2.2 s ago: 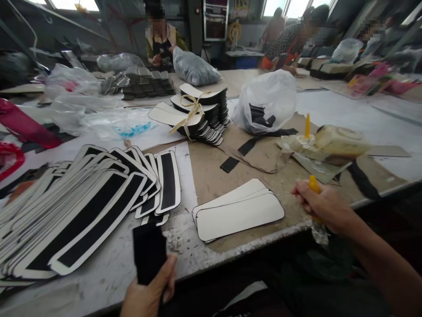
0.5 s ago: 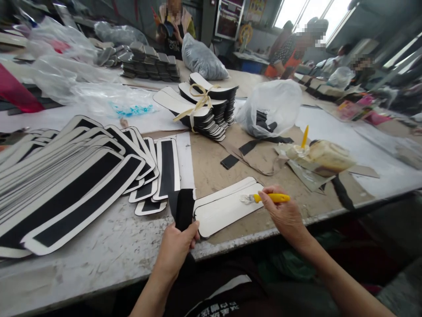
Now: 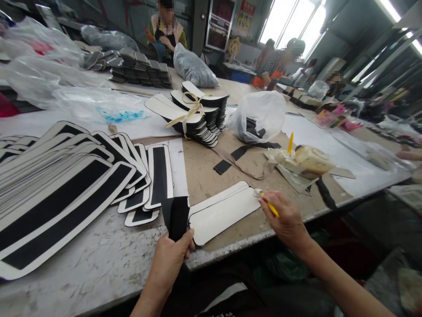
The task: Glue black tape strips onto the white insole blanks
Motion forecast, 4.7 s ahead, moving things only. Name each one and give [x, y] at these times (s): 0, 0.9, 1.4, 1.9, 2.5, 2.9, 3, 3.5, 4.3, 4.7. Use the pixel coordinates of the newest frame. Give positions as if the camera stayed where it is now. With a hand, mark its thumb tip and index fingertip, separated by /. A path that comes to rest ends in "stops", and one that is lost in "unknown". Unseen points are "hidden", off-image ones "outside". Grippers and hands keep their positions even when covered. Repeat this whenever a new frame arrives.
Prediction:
yellow-handled glue brush: [268, 204] [233, 223] [260, 230] [221, 230] [250, 250] [284, 220] [255, 206] [204, 210] [224, 212] [249, 197]
bunch of black tape strips: [176, 218] [176, 218] [176, 225] [170, 239] [205, 250] [178, 274] [156, 256] [166, 223] [170, 218] [169, 221]
white insole blank: [226, 217] [230, 214] [233, 223] [231, 218] [226, 214] [226, 214] [226, 214] [224, 208] [224, 214] [221, 217]
black tape strip: hidden hidden hidden hidden [230, 238] [287, 228] [251, 219] [220, 219] [219, 221] [220, 216]
left hand: [195, 227]/[192, 247] [197, 229]/[192, 241] [191, 232]/[194, 256] [194, 244]/[198, 257] [230, 260]/[236, 275] [208, 274]/[207, 286] [186, 248]/[184, 252] [188, 226]/[186, 232] [191, 221]/[184, 235] [193, 222]/[185, 236]
right hand: [262, 202]/[260, 201] [234, 217]/[234, 221] [243, 216]/[241, 230] [201, 245]/[209, 248] [231, 231]/[236, 240] [263, 202]/[264, 211] [239, 213]/[250, 219] [199, 220]/[206, 222] [221, 220]/[227, 220] [245, 200]/[249, 201]

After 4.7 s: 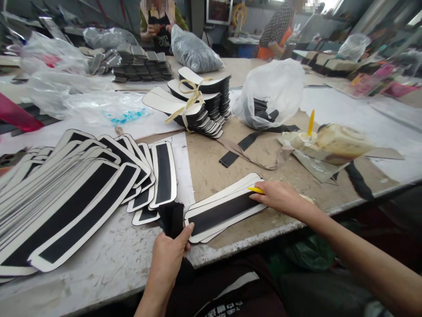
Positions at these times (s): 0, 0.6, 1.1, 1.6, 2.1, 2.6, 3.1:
yellow-handled glue brush: [258, 191] [256, 191] [255, 191] [275, 188] [282, 192] [291, 230] [284, 223]
bunch of black tape strips: [171, 220] [173, 219] [173, 219] [168, 223] [156, 234] [152, 255] [142, 253]
white insole blank: [226, 214] [225, 213] [226, 214] [225, 214] [228, 219] [239, 232] [222, 234]
black tape strip: [225, 213] [224, 213] [225, 214] [225, 213] [228, 218] [239, 233] [222, 233]
left hand: [195, 221]/[189, 234] [195, 220]/[192, 235] [195, 219]/[191, 242] [194, 224]/[188, 236] [188, 232]/[180, 242] [176, 258]/[176, 238] [167, 253]/[164, 255]
right hand: [253, 195]/[258, 195] [251, 197]/[255, 195] [252, 197]/[257, 193] [268, 188]/[270, 192] [266, 195]/[280, 202] [275, 207]/[273, 206] [272, 191]/[271, 206]

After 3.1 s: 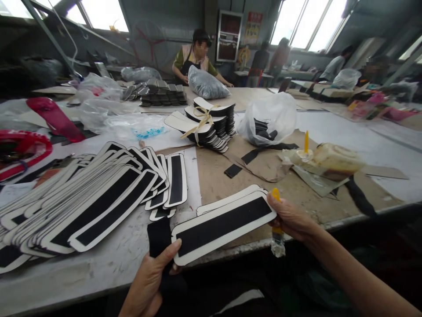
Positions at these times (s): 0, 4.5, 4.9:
yellow-handled glue brush: [277, 222] [320, 176] [237, 214]
bunch of black tape strips: [160, 238] [190, 215] [189, 216]
white insole blank: [224, 228] [128, 200] [128, 200]
white insole blank: [230, 203] [239, 211] [236, 215]
black tape strip: [224, 227] [128, 200] [128, 200]
left hand: [179, 239]/[175, 244] [205, 221]/[201, 237] [202, 224]/[199, 235]
right hand: [266, 194]/[267, 208] [325, 170]/[318, 172] [239, 207]/[235, 210]

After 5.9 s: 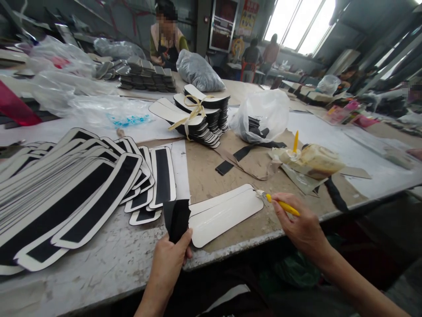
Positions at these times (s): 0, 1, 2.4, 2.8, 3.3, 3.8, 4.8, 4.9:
yellow-handled glue brush: [278, 203] [238, 242] [205, 210] [204, 212] [258, 198] [249, 197] [254, 194] [262, 193]
bunch of black tape strips: [177, 220] [194, 250] [171, 217] [176, 215] [174, 217] [172, 219] [168, 226] [166, 228]
white insole blank: [226, 217] [235, 219] [225, 211] [227, 212] [223, 216] [222, 217] [222, 219] [222, 220]
black tape strip: hidden [213, 242] [223, 225] [224, 226] [224, 216] [221, 217] stops
left hand: [193, 227]/[190, 242] [214, 259]/[220, 265] [189, 228]/[186, 236] [193, 223]/[187, 235] [192, 225]/[184, 236] [190, 224]/[184, 237] [191, 230]/[180, 244] [189, 232]/[178, 245]
right hand: [275, 205]/[271, 199] [218, 235]/[225, 244] [200, 217]/[209, 221] [199, 217]/[206, 220] [248, 203]/[252, 207] [244, 200]/[249, 199] [248, 199]/[253, 195] [253, 196]/[258, 196]

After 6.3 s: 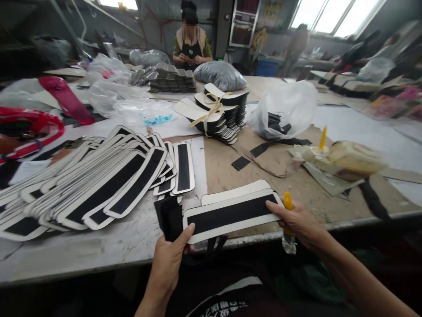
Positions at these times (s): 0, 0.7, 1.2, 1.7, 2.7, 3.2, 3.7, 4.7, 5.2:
yellow-handled glue brush: [289, 222] [293, 226] [282, 218] [255, 193] [354, 140] [342, 144] [327, 174] [277, 188] [285, 187]
bunch of black tape strips: [169, 218] [175, 225] [168, 226] [109, 223] hidden hidden [200, 199] stops
white insole blank: [233, 216] [236, 220] [236, 212] [189, 186] hidden hidden [130, 178] stops
white insole blank: [235, 192] [235, 192] [235, 192] [235, 192] hidden hidden [245, 196] [238, 198] [239, 198]
black tape strip: [232, 215] [235, 219] [236, 211] [188, 186] hidden hidden [130, 178] stops
left hand: [197, 225]/[191, 233] [198, 227]/[194, 235] [186, 224]/[187, 232] [138, 209]/[138, 214] unknown
right hand: [268, 204]/[281, 212] [274, 205]/[280, 214] [266, 197]/[276, 211] [242, 172]/[242, 186] [352, 135]/[351, 136] [334, 145]/[333, 144] [321, 175]/[313, 175] [276, 186]/[274, 186] [283, 188]/[279, 184]

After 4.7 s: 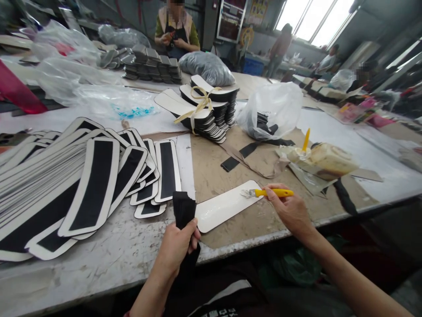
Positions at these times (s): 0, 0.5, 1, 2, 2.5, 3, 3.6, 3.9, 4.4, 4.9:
yellow-handled glue brush: [268, 193] [276, 193] [254, 223] [264, 248] [245, 200] [211, 202] [251, 194] [254, 190] [252, 189] [261, 184]
bunch of black tape strips: [185, 212] [185, 211] [172, 214] [219, 255] [167, 237] [177, 213] [181, 212] [182, 212] stops
black tape strip: hidden hidden hidden [249, 231] [255, 216] [230, 211] [229, 209] stops
left hand: [199, 218]/[199, 237] [199, 218]/[199, 237] [192, 216]/[191, 236] [239, 262]/[245, 288] [192, 233]/[191, 240] [200, 216]/[195, 228] [200, 217]/[193, 236] stops
right hand: [267, 191]/[265, 190] [275, 194]/[270, 189] [260, 219]/[249, 221] [252, 222]/[258, 227] [233, 210]/[244, 212] [206, 212]/[213, 214] [242, 200]/[247, 203] [249, 193]/[253, 195] [246, 192]/[251, 193] [254, 187]/[262, 187]

